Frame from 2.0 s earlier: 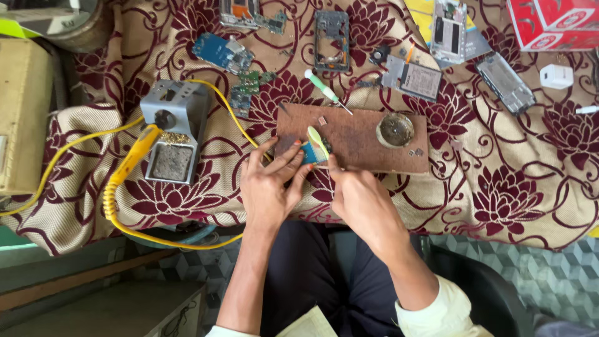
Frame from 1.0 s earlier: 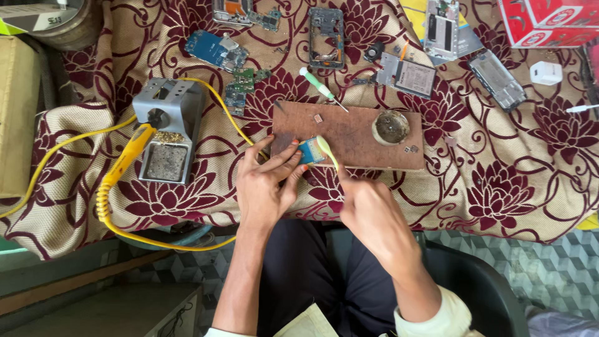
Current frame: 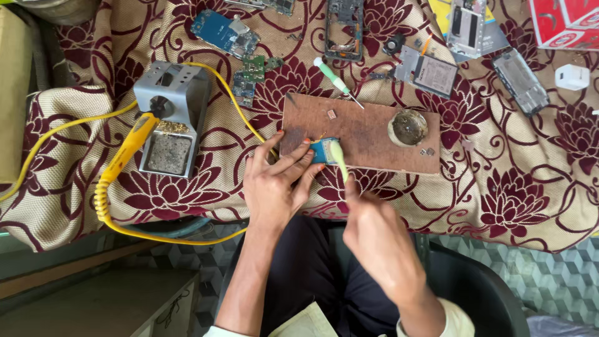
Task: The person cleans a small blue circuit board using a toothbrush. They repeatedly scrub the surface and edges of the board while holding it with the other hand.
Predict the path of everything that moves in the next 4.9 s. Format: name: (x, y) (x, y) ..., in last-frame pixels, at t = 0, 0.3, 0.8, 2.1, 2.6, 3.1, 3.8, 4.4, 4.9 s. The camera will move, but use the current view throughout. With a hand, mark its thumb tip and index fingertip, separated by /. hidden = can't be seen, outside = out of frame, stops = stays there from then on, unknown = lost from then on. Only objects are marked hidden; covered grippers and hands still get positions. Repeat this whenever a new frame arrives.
small blue circuit board: (321, 152) (323, 153) (325, 148) (328, 151) (326, 149) (323, 156) (343, 138) (345, 162) (351, 158)
yellow-green toothbrush: (343, 170) (348, 169) (348, 156) (343, 172) (356, 175) (352, 168) (413, 183) (361, 174) (344, 192)
left hand: (319, 166)/(309, 152) (319, 164)/(309, 149) (321, 170)/(312, 156) (311, 173)/(316, 157) (306, 165)/(311, 152) (317, 172)/(309, 159) (333, 165)/(333, 157) (304, 186)/(310, 183) (310, 179)/(319, 178)
right hand: (354, 206)/(348, 173) (359, 206)/(354, 172) (359, 204)/(354, 167) (358, 209)/(351, 187) (366, 210)/(361, 182) (362, 197)/(356, 184) (418, 217)/(419, 194) (375, 205)/(369, 180) (364, 222)/(355, 199)

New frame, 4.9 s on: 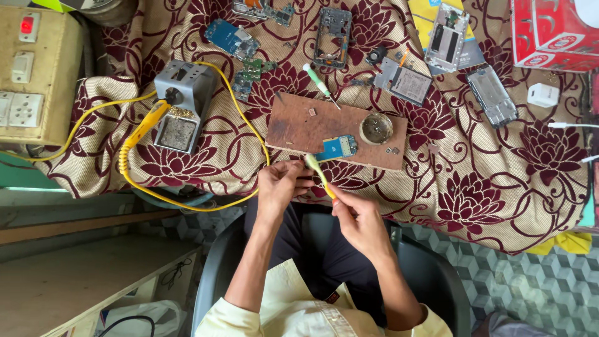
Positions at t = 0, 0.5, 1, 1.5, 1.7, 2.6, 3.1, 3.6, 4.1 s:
small blue circuit board: (334, 149) (328, 141) stops
yellow-green toothbrush: (322, 177) (343, 159) (325, 165) (327, 163) (330, 161) (337, 156) (333, 158) (331, 159) (344, 153)
right hand: (337, 204)/(331, 183) (348, 191)/(345, 168) (339, 189)/(330, 175) (342, 193)/(333, 177) (343, 191)/(336, 172) (348, 187)/(342, 177) (346, 190)/(338, 171) (345, 189)/(338, 175) (350, 182)/(343, 172)

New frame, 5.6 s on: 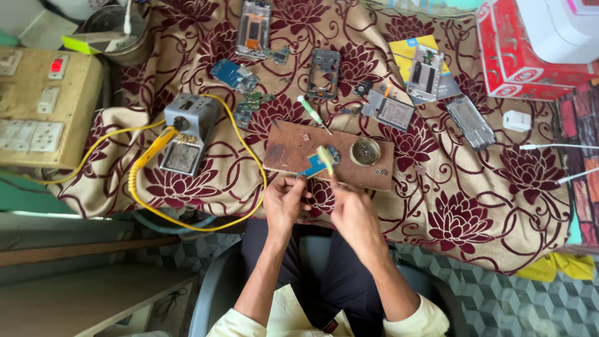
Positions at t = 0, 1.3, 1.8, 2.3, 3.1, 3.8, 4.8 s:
yellow-green toothbrush: (330, 169) (332, 173) (329, 171) (326, 176) (315, 182) (365, 156) (368, 160)
right hand: (338, 198)/(332, 181) (339, 210)/(334, 208) (337, 211)/(330, 193) (336, 210)/(329, 189) (329, 207)/(327, 186) (341, 171)/(345, 162) (343, 179)/(342, 172)

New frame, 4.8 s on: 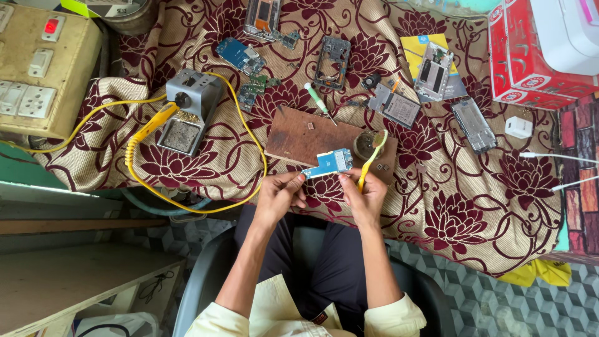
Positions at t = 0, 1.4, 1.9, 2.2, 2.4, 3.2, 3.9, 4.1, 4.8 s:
small blue circuit board: (328, 164) (321, 171) (319, 168) (312, 162) stops
yellow-green toothbrush: (371, 160) (357, 160) (356, 161) (352, 160) (333, 177) (327, 173) (319, 167) (324, 181) (322, 172)
left hand: (301, 175)/(308, 183) (314, 175)/(305, 192) (305, 165)/(305, 190) stops
right hand: (343, 177)/(343, 170) (334, 181)/(338, 186) (333, 178)/(333, 177) (351, 184)/(350, 164) (340, 205)/(339, 181) (338, 203)/(333, 179) (329, 196)/(325, 172) (333, 212)/(329, 187) (333, 200)/(328, 179)

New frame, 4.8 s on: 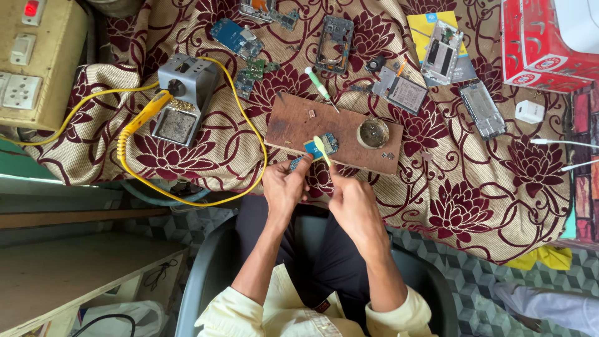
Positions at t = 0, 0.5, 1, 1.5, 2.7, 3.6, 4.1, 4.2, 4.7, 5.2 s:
yellow-green toothbrush: (328, 160) (326, 156) (336, 170) (324, 153) (332, 168) (330, 166) (326, 151) (328, 154) (334, 166) (324, 149)
right hand: (338, 190)/(333, 167) (338, 183)/(330, 161) (349, 201)/(341, 178) (339, 174)/(330, 157) (347, 193)/(338, 177) (347, 191)/(341, 179) (340, 175)/(330, 154) (342, 175)/(334, 159) (350, 187)/(343, 175) (340, 174)/(330, 155)

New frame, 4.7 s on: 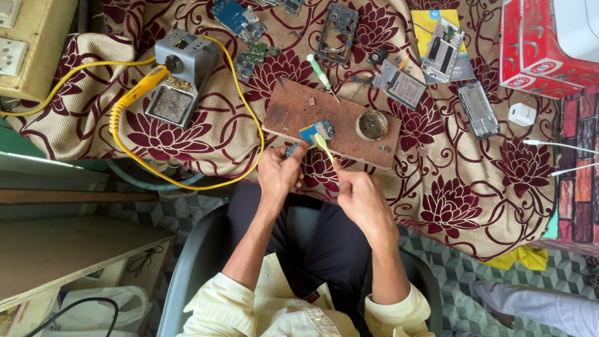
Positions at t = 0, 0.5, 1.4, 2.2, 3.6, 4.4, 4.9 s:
yellow-green toothbrush: (330, 156) (322, 138) (323, 138) (327, 151) (327, 145) (325, 152) (319, 138)
right hand: (345, 179)/(338, 166) (336, 164)/(327, 145) (335, 165)/(329, 141) (344, 183)/(336, 161) (339, 168)/(330, 153) (337, 179)/(330, 160) (333, 163)/(324, 145)

